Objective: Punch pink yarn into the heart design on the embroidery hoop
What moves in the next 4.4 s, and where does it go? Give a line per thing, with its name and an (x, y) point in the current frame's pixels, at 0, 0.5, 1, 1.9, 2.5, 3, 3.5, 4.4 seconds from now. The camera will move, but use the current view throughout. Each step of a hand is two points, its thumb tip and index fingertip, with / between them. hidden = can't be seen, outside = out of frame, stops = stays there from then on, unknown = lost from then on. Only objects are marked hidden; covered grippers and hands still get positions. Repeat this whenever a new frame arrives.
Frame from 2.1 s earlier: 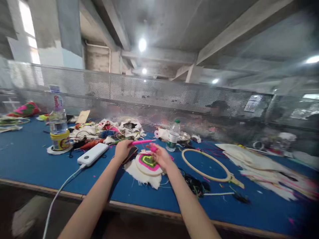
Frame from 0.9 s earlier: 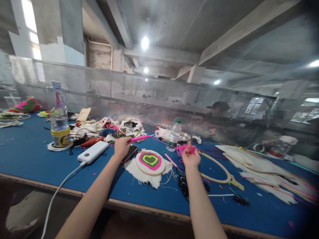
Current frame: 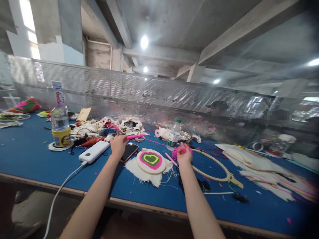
hot pink punch needle: (134, 137) (144, 143) (141, 135) (141, 139) (142, 141) (140, 135) (137, 134) hidden
pink yarn bundle: (179, 152) (147, 158) (160, 149) (156, 148) (145, 155) (166, 146) (171, 145) (190, 133)
left hand: (128, 139)/(129, 137) (137, 145)/(138, 143) (134, 139)/(135, 137) (134, 142)/(135, 140) (135, 142)/(137, 140) (133, 141)/(133, 140) (135, 140)/(134, 143) unknown
right hand: (185, 145)/(186, 145) (151, 148)/(153, 160) (165, 140)/(168, 148) (161, 139)/(153, 148) (144, 148)/(145, 154) (175, 140)/(173, 141) (178, 137)/(176, 141) (185, 129)/(184, 136)

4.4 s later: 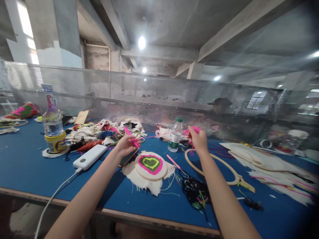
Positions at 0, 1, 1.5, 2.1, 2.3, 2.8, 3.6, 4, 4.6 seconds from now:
pink yarn bundle: (191, 133) (176, 158) (174, 158) (178, 155) stops
right hand: (186, 129)/(185, 137) (173, 153)/(173, 154) (170, 155)/(170, 157) (177, 153)/(175, 154) (172, 154)/(169, 155) (170, 158)/(170, 159) (181, 147)/(180, 149) stops

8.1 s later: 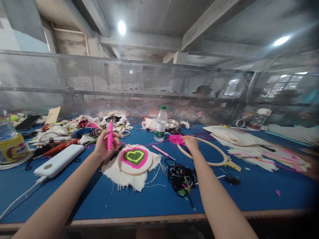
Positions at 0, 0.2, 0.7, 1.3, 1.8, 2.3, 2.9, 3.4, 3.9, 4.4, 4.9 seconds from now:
hot pink punch needle: (110, 136) (111, 136) (114, 137) (110, 136) (110, 135) (105, 134) (107, 135) (109, 139) (110, 140) (101, 137) (103, 139)
slim pale pink pen tool: (160, 151) (160, 151) (160, 151) (161, 150) (165, 136) (173, 150) (173, 155) stops
left hand: (112, 132)/(117, 136) (112, 132)/(117, 136) (114, 132)/(120, 137) (112, 131)/(117, 135) (110, 130)/(116, 133) (105, 128)/(113, 129) (108, 131)/(116, 132) (109, 135)/(117, 136) (111, 134)/(118, 136) (102, 130)/(109, 132) (106, 137)/(110, 137)
right hand: (185, 140)/(182, 139) (184, 140)/(181, 139) (182, 140)/(180, 140) (157, 150)/(163, 152) (164, 136)/(164, 135) (177, 152)/(176, 148) (205, 169)/(205, 173) (126, 138)/(122, 136) (120, 146)/(121, 150) (158, 133)/(160, 134) (165, 133)/(171, 125)

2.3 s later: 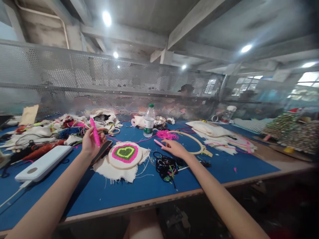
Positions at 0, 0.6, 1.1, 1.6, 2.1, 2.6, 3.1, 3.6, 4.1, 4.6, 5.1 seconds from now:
hot pink punch needle: (95, 133) (97, 134) (99, 138) (100, 139) (91, 137) (92, 139) (86, 138) (101, 138) stops
left hand: (94, 128)/(103, 128) (98, 130)/(106, 130) (99, 134)/(107, 135) (101, 133)/(108, 134) (92, 130)/(99, 131) (95, 136)/(100, 136) (87, 132)/(94, 133) (102, 133)/(111, 132) stops
right hand: (163, 146)/(163, 143) (185, 158)/(186, 161) (116, 136)/(113, 135) (111, 144)/(112, 148) (147, 130)/(149, 131) (153, 129)/(158, 122) (166, 126)/(167, 124) (120, 139)/(115, 139) (109, 152)/(105, 145) (107, 156)/(103, 142) (106, 156)/(102, 151)

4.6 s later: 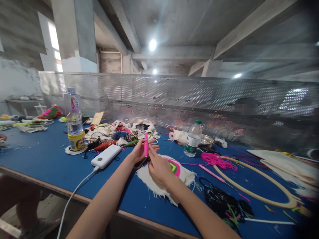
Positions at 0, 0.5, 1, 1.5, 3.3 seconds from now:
hot pink punch needle: (146, 145) (146, 145) (133, 148) (123, 148) (132, 142)
left hand: (147, 140)/(156, 139) (147, 140)/(156, 142) (134, 146)/(136, 152) (128, 144)/(129, 147) (133, 154)/(134, 150)
right hand: (150, 162)/(147, 148) (149, 162)/(145, 156) (149, 157)/(145, 157) (138, 158)/(135, 158) (71, 183)/(74, 178)

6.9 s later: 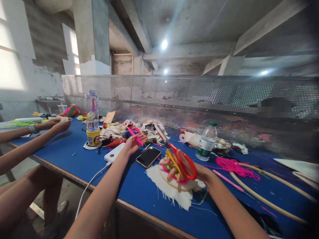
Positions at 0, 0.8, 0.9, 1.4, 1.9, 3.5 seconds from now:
hot pink punch needle: (136, 137) (140, 136) (140, 136) (142, 137) (141, 138) (98, 133)
red and yellow scissors: (173, 153) (171, 161) (171, 160) (171, 160) (170, 160) (173, 147)
left hand: (138, 135)/(143, 134) (140, 135)/(150, 134) (141, 136)/(150, 134) (143, 137)/(153, 137) (143, 136)/(152, 136) (106, 140)/(107, 143)
right hand: (175, 151)/(168, 164) (171, 158)/(172, 177) (171, 158)/(172, 177) (169, 161)/(174, 177) (169, 163)/(173, 177) (166, 155)/(170, 156)

